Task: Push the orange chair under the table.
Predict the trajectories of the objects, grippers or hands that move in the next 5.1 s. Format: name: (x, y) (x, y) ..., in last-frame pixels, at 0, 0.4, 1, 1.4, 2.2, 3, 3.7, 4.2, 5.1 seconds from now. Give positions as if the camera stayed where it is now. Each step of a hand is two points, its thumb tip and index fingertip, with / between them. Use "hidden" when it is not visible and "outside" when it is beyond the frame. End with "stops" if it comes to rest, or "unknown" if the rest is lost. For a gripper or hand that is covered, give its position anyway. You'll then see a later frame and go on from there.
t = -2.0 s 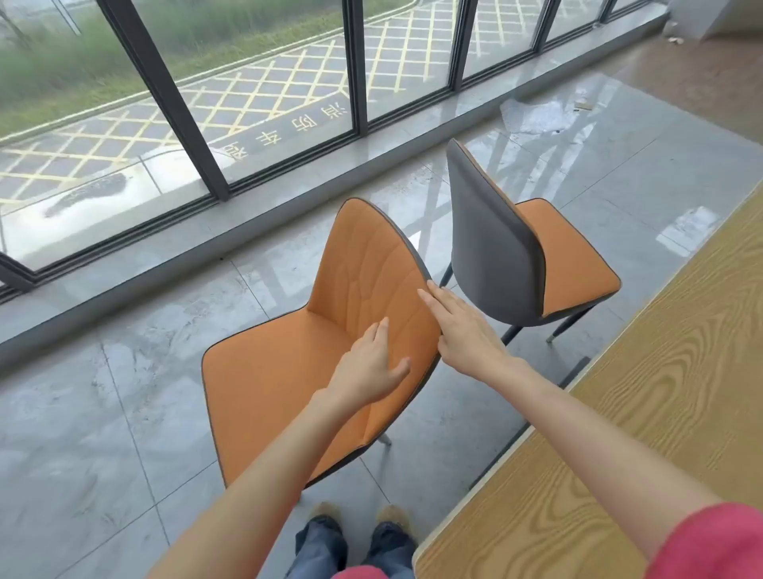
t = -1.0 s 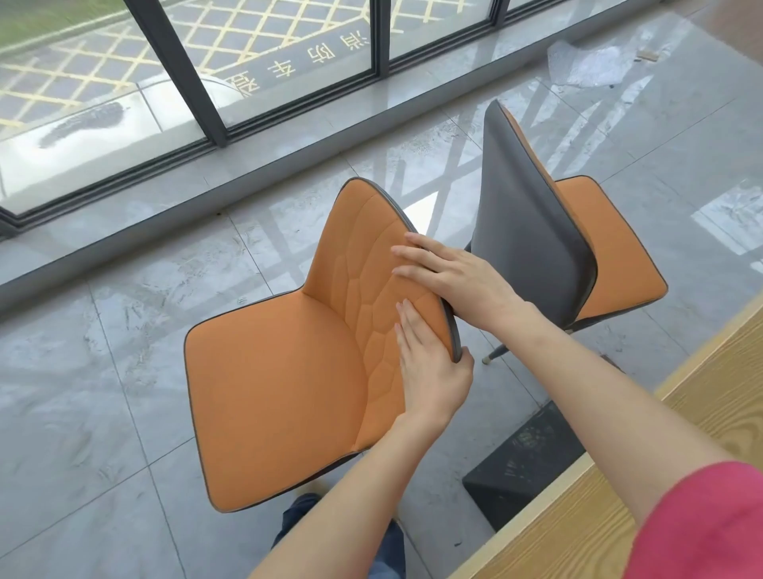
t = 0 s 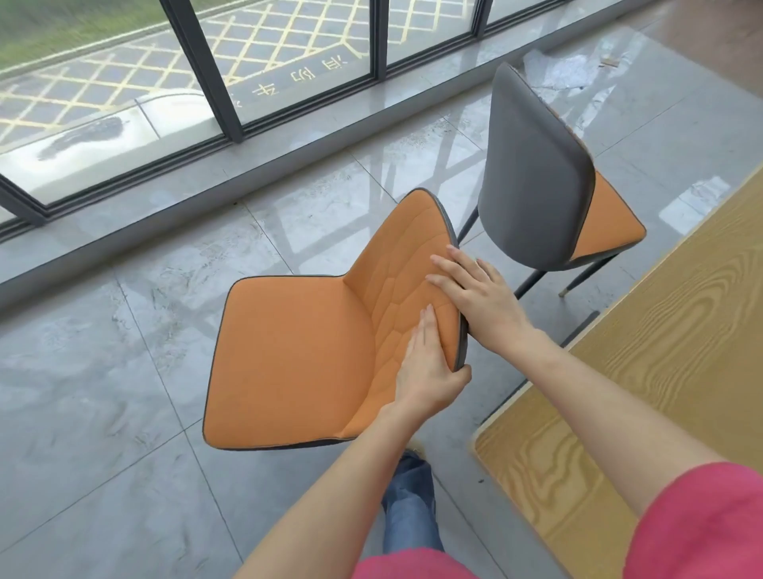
orange chair with gray back: (352, 340) (277, 459) (291, 521) (288, 568) outside outside (181, 452) (201, 284) (200, 135)
left hand: (467, 365)/(426, 301) (384, 522)/(367, 423) outside/(345, 503) outside/(348, 561) outside outside (140, 551)/(172, 503) (168, 339)/(187, 316) (180, 161)/(201, 160)
right hand: (468, 306)/(438, 281) (406, 425)/(384, 381) (405, 502)/(388, 464) outside/(402, 567) outside outside (253, 518)/(238, 481) (240, 339)/(237, 313) (236, 188)/(240, 168)

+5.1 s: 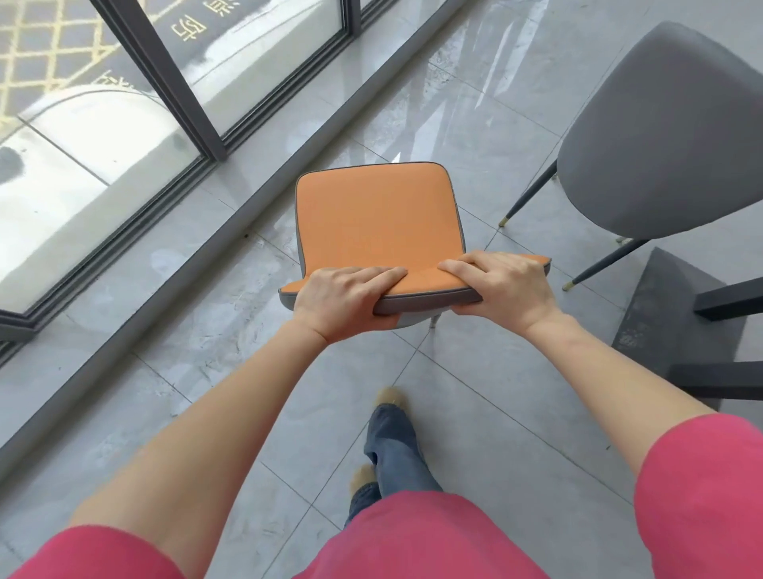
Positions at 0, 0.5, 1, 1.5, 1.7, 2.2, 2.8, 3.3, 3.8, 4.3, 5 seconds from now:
orange chair with gray back: (387, 245) (379, 195) (377, 185) (381, 199) (384, 211) (394, 262) (397, 305) (421, 279) (471, 278) (553, 302) (632, 315)
left hand: (393, 298)/(397, 279) (365, 206)/(371, 191) (365, 184)/(370, 173) (337, 203)/(353, 192) (315, 220)/(337, 206) (253, 250)/(289, 237) (262, 252)/(294, 232) (304, 178)/(339, 169) (394, 165)/(427, 159) (524, 191)/(556, 187) (663, 196)/(689, 191)
right hand: (451, 301)/(444, 270) (417, 219)/(416, 191) (430, 195)/(431, 168) (409, 222)/(416, 200) (388, 245)/(402, 225) (297, 302)/(342, 290) (259, 314)/(307, 323) (294, 228)/(330, 247) (382, 210)/(415, 233) (523, 238)/(557, 262) (663, 242)/(690, 268)

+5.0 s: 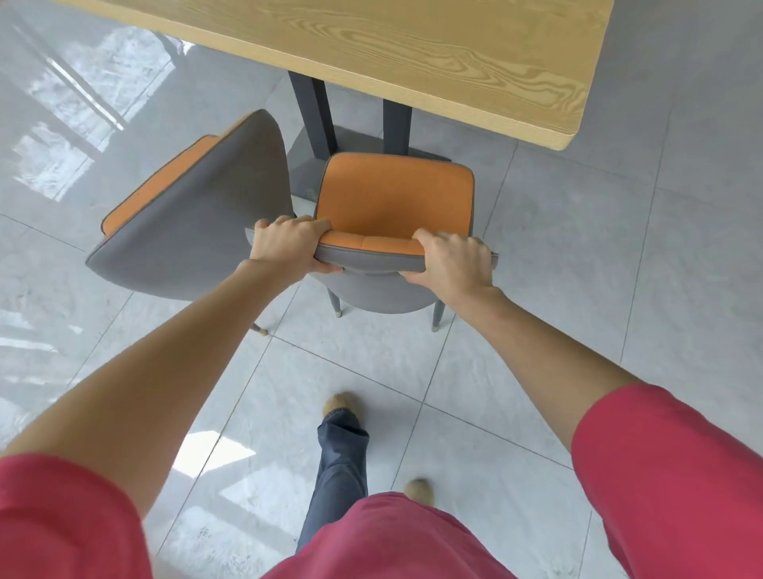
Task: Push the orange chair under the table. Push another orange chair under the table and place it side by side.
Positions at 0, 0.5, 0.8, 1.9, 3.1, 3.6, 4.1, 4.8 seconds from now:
orange chair with gray back: (387, 233) (379, 217) (377, 220) (373, 219) (393, 227) stops
orange chair with gray back: (197, 221) (197, 221) (197, 221) (197, 221) (204, 221) (186, 226) (155, 217) (165, 225)
left hand: (341, 259)/(326, 231) (301, 218)/(299, 194) (292, 220)/(292, 197) (278, 226)/(291, 189) (147, 209)/(151, 193) (78, 220)/(96, 209) outside/(12, 210) outside
right hand: (398, 262)/(420, 238) (360, 259)/(386, 233) (347, 263)/(372, 237) (300, 210)/(325, 178) (219, 169)/(193, 149) (191, 206)/(164, 184) (113, 222)/(89, 195) (67, 250)/(64, 224)

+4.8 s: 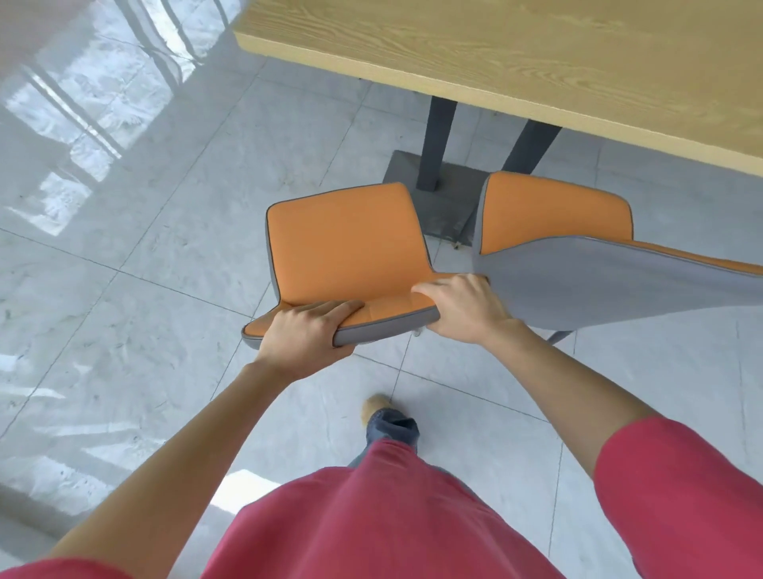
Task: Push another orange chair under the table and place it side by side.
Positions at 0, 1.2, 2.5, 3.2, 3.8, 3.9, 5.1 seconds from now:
orange chair with gray back: (352, 269) (337, 254) (358, 178) (366, 183) (371, 189) (372, 189) (377, 196)
left hand: (349, 337)/(354, 309) (291, 316)/(309, 287) (306, 181)/(324, 174) (309, 181)/(324, 177) (311, 195)/(324, 170) (316, 196)/(327, 169) (433, 221)/(448, 199)
right hand: (428, 314)/(408, 287) (386, 329)/(385, 304) (376, 224)/(379, 202) (380, 228)/(382, 203) (371, 219)/(378, 190) (367, 210)/(374, 179) (568, 255)/(571, 216)

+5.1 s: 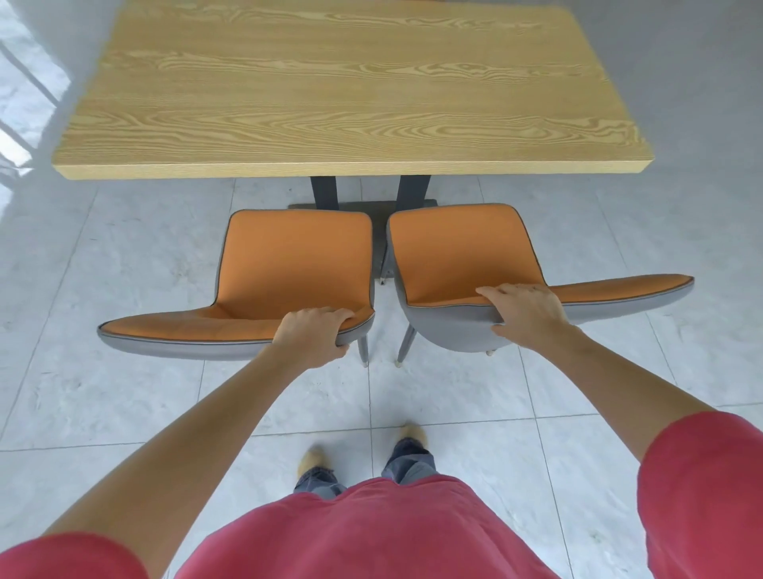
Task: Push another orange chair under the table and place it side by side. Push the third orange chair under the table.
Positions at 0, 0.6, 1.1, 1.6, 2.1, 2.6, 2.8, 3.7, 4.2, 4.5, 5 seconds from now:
orange chair with gray back: (483, 281) (479, 280) (463, 286) (457, 284) (458, 283) (450, 263) stops
left hand: (351, 330)/(358, 298) (354, 327)/(359, 299) (357, 331)/(362, 303) (357, 330)/(360, 304) (362, 332)/(363, 302) (323, 311)/(309, 296) (260, 320)/(248, 308) (2, 417)/outside outside outside outside
right hand: (488, 317)/(476, 276) (473, 304)/(451, 287) (445, 308)/(427, 297) (438, 303)/(418, 294) (428, 311)/(418, 290) (367, 309)/(353, 272) (314, 307)/(292, 265) (49, 366)/(27, 333) (13, 322)/outside (9, 291)/(2, 261) outside

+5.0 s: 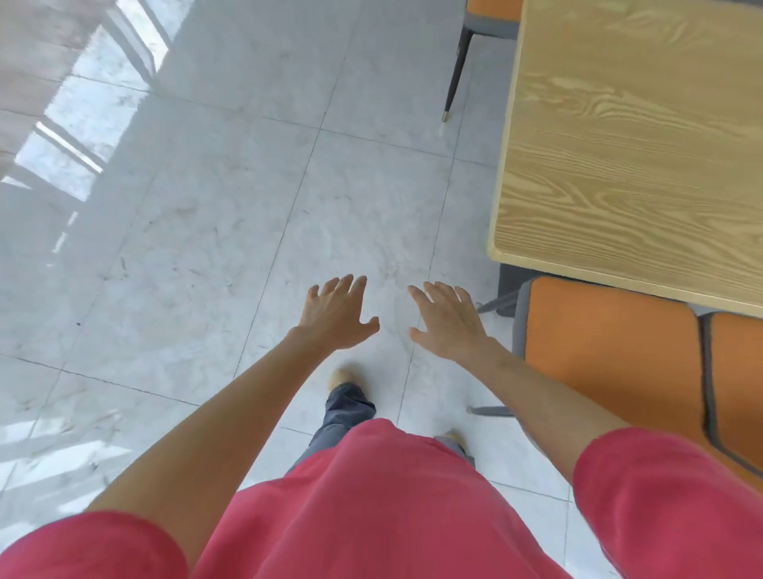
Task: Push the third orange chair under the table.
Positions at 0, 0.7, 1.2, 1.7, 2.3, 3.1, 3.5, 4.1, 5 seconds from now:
left hand: (377, 312)/(361, 268) (354, 143)/(353, 108) outside outside outside outside outside outside outside
right hand: (408, 321)/(411, 278) (384, 158)/(404, 125) (401, 19)/outside outside outside outside outside outside outside

